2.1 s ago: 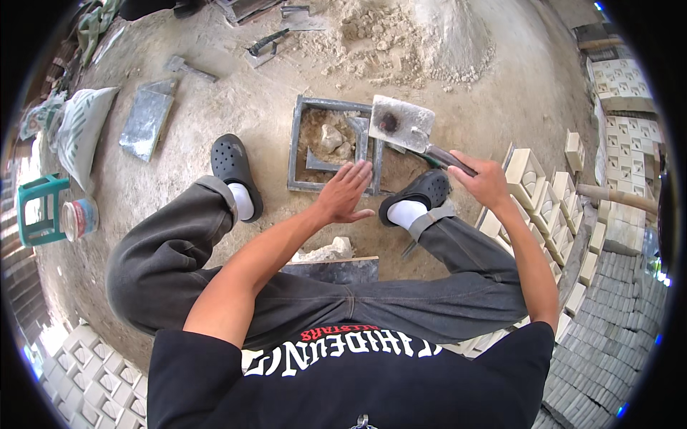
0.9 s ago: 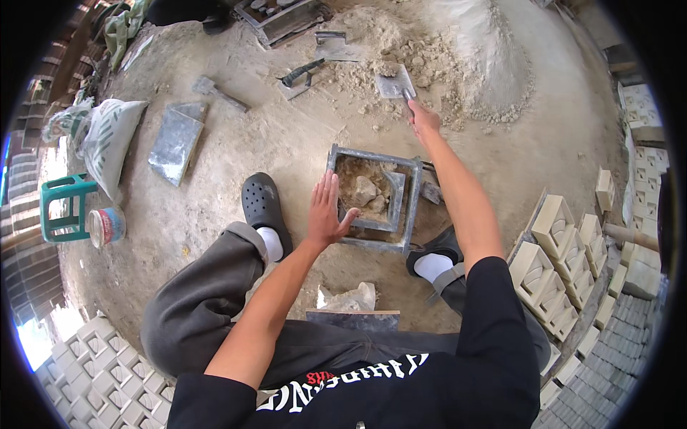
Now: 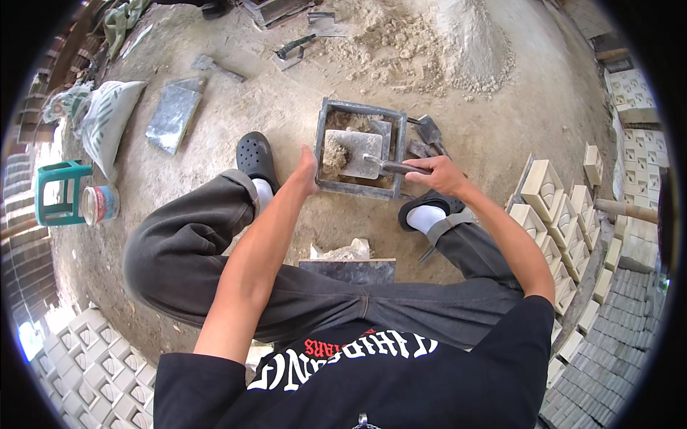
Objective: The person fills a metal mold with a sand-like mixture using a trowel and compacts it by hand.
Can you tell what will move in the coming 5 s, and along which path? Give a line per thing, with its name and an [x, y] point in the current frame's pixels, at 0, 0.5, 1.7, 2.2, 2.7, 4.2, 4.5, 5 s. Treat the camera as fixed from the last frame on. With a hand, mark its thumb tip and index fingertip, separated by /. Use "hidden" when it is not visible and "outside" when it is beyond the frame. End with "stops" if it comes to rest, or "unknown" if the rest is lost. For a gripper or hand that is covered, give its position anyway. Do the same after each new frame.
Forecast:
flat square-bladed trowel: [365, 158] [360, 165] [390, 173] [361, 166] [452, 118] [459, 123] [455, 117] [455, 117]
green-handled metal tamper: [423, 151] [423, 151] [423, 151] [423, 151] [423, 151] [423, 151] [430, 152] [432, 133]
left hand: [308, 144]/[337, 157] [306, 161]/[326, 164] [316, 182]/[353, 184] [289, 176]/[319, 171] [332, 141]/[312, 143] [334, 155]/[311, 137] [334, 149]/[309, 136] [338, 149]/[313, 142]
right hand: [411, 176]/[409, 166] [405, 182]/[402, 170] [432, 196]/[430, 181] [407, 195]/[404, 179] [470, 152]/[474, 147] [451, 174]/[455, 166] [448, 164]/[447, 157] [449, 120]/[443, 127]

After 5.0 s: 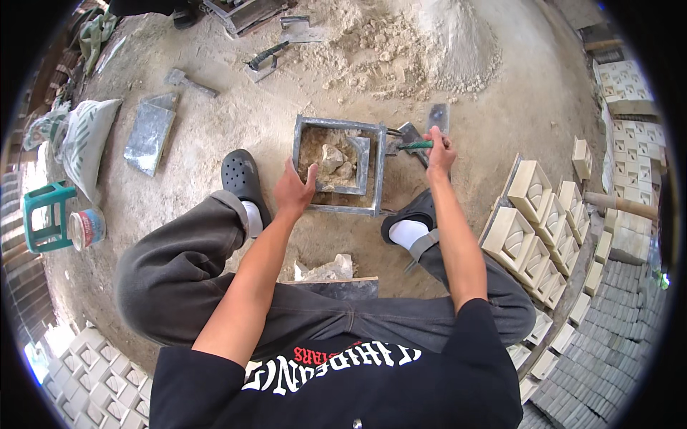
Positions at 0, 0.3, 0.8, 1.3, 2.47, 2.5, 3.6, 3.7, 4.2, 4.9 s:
green-handled metal tamper: [413, 146] [401, 150] [379, 198] [377, 199] [380, 199] [378, 198] [375, 197] [369, 194] [379, 202] [373, 198]
left hand: [314, 167]/[290, 160] [317, 169]/[290, 159] [317, 167]/[292, 158] [315, 166]/[292, 146] [300, 162]/[290, 151] [300, 162]/[293, 153] [304, 162]/[297, 169] stops
right hand: [432, 129]/[426, 136] [436, 123]/[420, 146] [419, 177]/[396, 202] [398, 178]/[384, 205] [405, 173]/[386, 196] [404, 172]/[386, 194] [385, 160]/[377, 186] [380, 160]/[374, 189] [404, 171]/[386, 198] [406, 173]/[385, 197]

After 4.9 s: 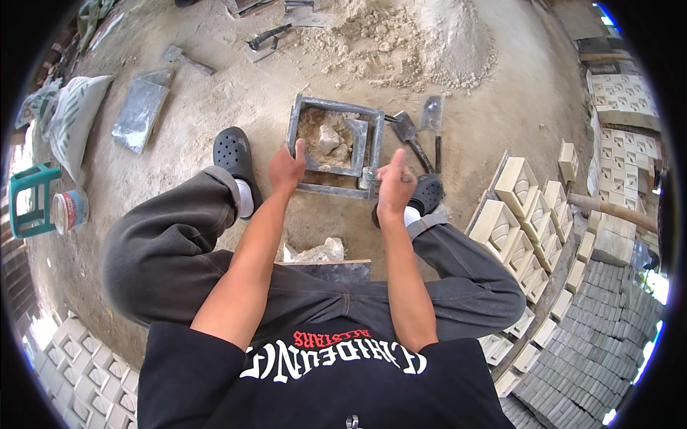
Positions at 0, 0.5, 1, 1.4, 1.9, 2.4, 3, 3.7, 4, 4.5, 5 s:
green-handled metal tamper: [374, 178] [371, 178] [381, 181] [371, 176] [373, 179] [377, 181] [376, 176] [381, 149] [383, 146] [380, 133] [380, 148]
right hand: [407, 155]/[384, 178] [398, 158]/[381, 181] [401, 149]/[385, 175] [394, 147]/[379, 174] [401, 154]/[381, 178] [403, 154]/[384, 179] [403, 152]/[383, 175] [407, 120]/[388, 146] [414, 116]/[392, 139] [402, 98]/[388, 126] [410, 120]/[389, 143]

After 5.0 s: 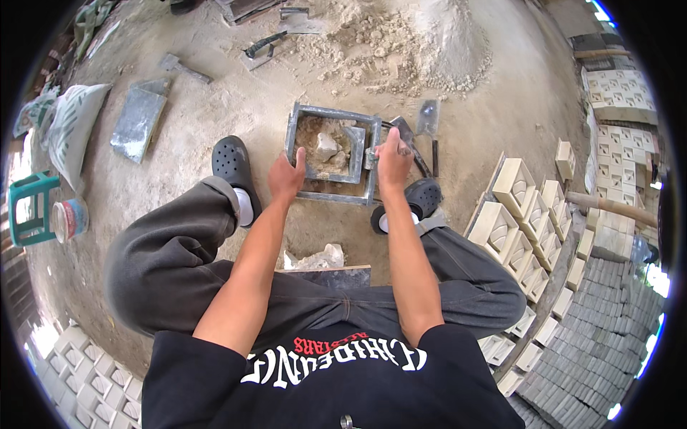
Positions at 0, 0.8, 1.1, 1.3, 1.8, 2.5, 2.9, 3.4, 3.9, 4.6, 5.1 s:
green-handled metal tamper: [375, 157] [375, 166] [373, 164] [379, 170] [367, 158] [370, 164] [383, 171] [377, 168] [378, 172] [385, 175] [379, 170]
right hand: [403, 128]/[383, 152] [405, 145]/[385, 165] [404, 142]/[389, 164] [402, 138]/[386, 162] [379, 119]/[373, 143] [390, 137]/[378, 161] [415, 141]/[392, 163] [406, 141]/[391, 168] [395, 148]/[393, 176] [397, 145]/[396, 173] [381, 148]/[385, 172]

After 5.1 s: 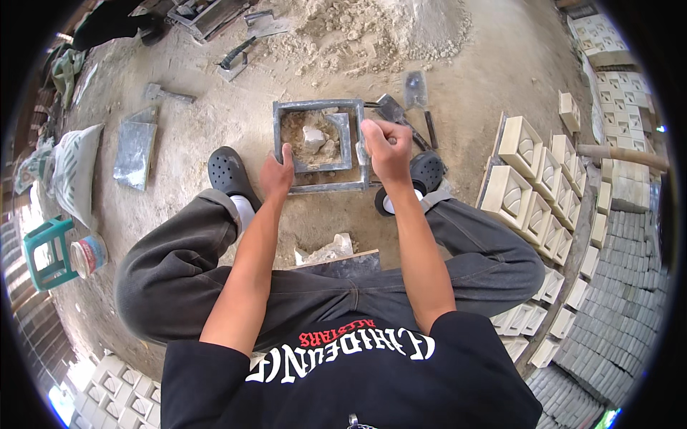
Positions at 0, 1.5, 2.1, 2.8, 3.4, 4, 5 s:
green-handled metal tamper: [364, 150] [360, 136] [367, 129] [368, 133] [363, 125] [364, 135] [359, 107]
right hand: [362, 128]/[371, 151] [364, 110]/[372, 131] [371, 91]/[375, 113] [371, 99]/[377, 122] [368, 85]/[375, 107] [360, 110]/[367, 132] [365, 81]/[372, 106]

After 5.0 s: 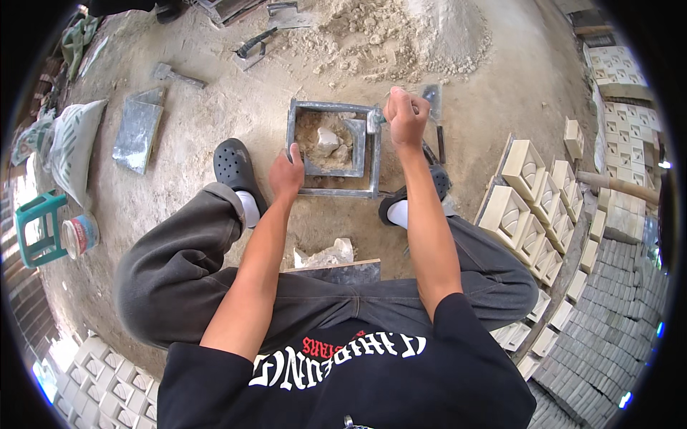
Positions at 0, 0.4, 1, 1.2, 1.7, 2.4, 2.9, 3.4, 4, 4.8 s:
green-handled metal tamper: [380, 119] [379, 121] [377, 118] [376, 115] [374, 117] [370, 98] [375, 105] [366, 114] [361, 115] [367, 111]
right hand: [390, 93]/[393, 119] [389, 89]/[390, 116] [386, 87]/[391, 111] [392, 82]/[391, 107] [395, 92]/[393, 121] [388, 70]/[396, 98] [395, 78]/[399, 106] [374, 87]/[380, 111] [376, 95]/[380, 117] [387, 88]/[388, 111]

